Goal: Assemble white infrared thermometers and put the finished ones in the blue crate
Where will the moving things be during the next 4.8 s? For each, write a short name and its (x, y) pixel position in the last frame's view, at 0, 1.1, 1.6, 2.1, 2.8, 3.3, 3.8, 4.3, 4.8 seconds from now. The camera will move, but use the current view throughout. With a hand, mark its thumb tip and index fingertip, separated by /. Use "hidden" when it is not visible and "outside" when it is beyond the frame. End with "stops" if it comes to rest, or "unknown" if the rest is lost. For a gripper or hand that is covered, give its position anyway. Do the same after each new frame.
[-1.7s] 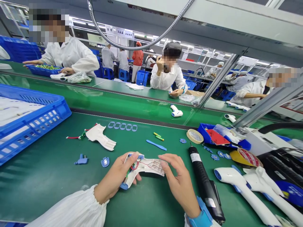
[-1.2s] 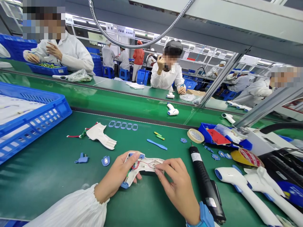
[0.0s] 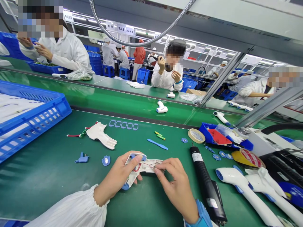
white thermometer body with wiring and display: (142, 166) (142, 166) (142, 167) (142, 167) (142, 166) (142, 167) (141, 168) (37, 177) (33, 180)
left hand: (142, 154)/(143, 154) (140, 151)/(143, 158) (142, 153)/(143, 154) (141, 152)/(144, 160) (140, 150)/(143, 162) (142, 151)/(143, 161) (142, 162)/(141, 160) (33, 181)/(38, 173) (26, 185)/(31, 175)
right hand: (157, 168)/(155, 169) (159, 170)/(158, 169) (157, 168)/(157, 170) (155, 169)/(153, 162) (156, 175)/(157, 158) (150, 172)/(149, 157) (150, 170)/(149, 160) (105, 170)/(101, 161) (84, 161)/(85, 159)

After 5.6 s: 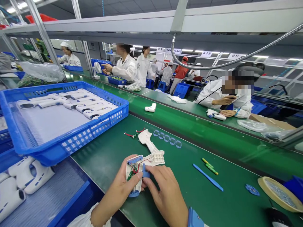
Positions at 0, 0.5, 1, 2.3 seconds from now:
white thermometer body with wiring and display: (141, 166) (143, 169) (145, 169) (145, 172)
left hand: (142, 170)/(137, 157) (145, 172)/(141, 160) (147, 172)/(141, 160) (144, 178)/(141, 161)
right hand: (148, 177)/(145, 169) (151, 178)/(146, 169) (153, 176)/(148, 168) (154, 185)/(147, 172)

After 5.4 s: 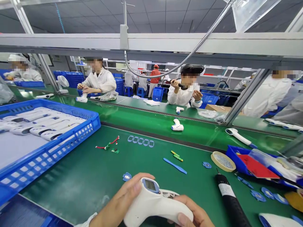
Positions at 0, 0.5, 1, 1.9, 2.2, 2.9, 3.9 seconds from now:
white thermometer body with wiring and display: (156, 192) (154, 192) (155, 194) (159, 185) (153, 187) (86, 203) (129, 176)
white plastic shell half: (151, 207) (153, 201) (150, 204) (159, 193) (152, 195) (78, 213) (127, 182)
round blue sensor cap: (127, 177) (127, 177) (127, 177) (127, 177) (127, 177) (125, 178) (138, 176)
left hand: (141, 179)/(152, 181) (151, 205)/(151, 179) (151, 213)/(148, 168) (150, 193)/(154, 181) (144, 194)/(146, 183) (101, 184)/(100, 177) (136, 185)/(139, 178)

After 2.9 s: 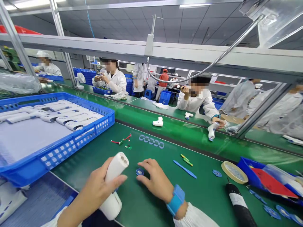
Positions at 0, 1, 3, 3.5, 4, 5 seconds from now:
white thermometer body with wiring and display: (111, 186) (146, 169) (151, 188) (156, 193) (162, 188) hidden
white plastic shell half: (107, 192) (145, 174) (152, 190) (152, 196) (158, 191) hidden
blue plastic trigger: hidden hidden (147, 192) (155, 181) (170, 181) hidden
round blue sensor cap: (140, 172) (160, 169) hidden (181, 205) (198, 226) hidden
left hand: (124, 172)/(120, 166) (155, 177)/(156, 172) (153, 151)/(152, 174) (155, 151)/(152, 168) (178, 158)/(167, 169) (256, 169)/(252, 169)
right hand: (138, 174)/(137, 166) (161, 165)/(155, 162) (127, 203)/(120, 224) (165, 194)/(166, 188) outside unknown

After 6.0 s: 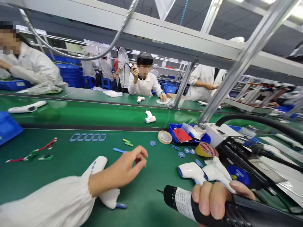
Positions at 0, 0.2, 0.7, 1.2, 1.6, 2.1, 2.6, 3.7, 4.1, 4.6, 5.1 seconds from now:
white thermometer body with wiring and display: (102, 178) (102, 178) (102, 178) (101, 180) (104, 180) (105, 180) (104, 178) (87, 179) (86, 175) (80, 176) (79, 177)
white plastic shell half: (103, 183) (103, 183) (103, 183) (102, 182) (105, 182) (106, 182) (104, 180) (88, 182) (88, 177) (84, 178) (83, 180)
blue plastic trigger: hidden (104, 175) (104, 175) hidden hidden hidden hidden (81, 175) (79, 173) (74, 172) (73, 173)
round blue sensor cap: (121, 206) (121, 206) (121, 206) (121, 207) (125, 207) (125, 207) (124, 207) (84, 200) (85, 194) hidden hidden
black electric screwdriver: hidden hidden hidden hidden (52, 167) (51, 161) hidden hidden hidden hidden hidden
pair of green and yellow batteries: (128, 143) (128, 143) (128, 143) (128, 143) (128, 143) (128, 143) (128, 143) (100, 140) (86, 138) (71, 148) (67, 143)
left hand: (145, 162)/(147, 160) (122, 187)/(125, 180) (109, 194)/(113, 188) (111, 211)/(116, 179) (112, 212)/(118, 188) (113, 211)/(118, 188) (111, 212)/(118, 190) (74, 135)/(79, 148) (67, 135)/(76, 147) (66, 135)/(77, 143) (64, 134)/(76, 145)
right hand: (246, 200)/(236, 185) (229, 205)/(194, 173) (174, 185)/(149, 166) (159, 180)/(130, 153) (139, 166)/(122, 150) (127, 165)/(112, 157) (120, 195)/(124, 163) (119, 146)/(121, 143) (81, 134)/(83, 130) (61, 140)/(66, 137) (62, 133)/(68, 128)

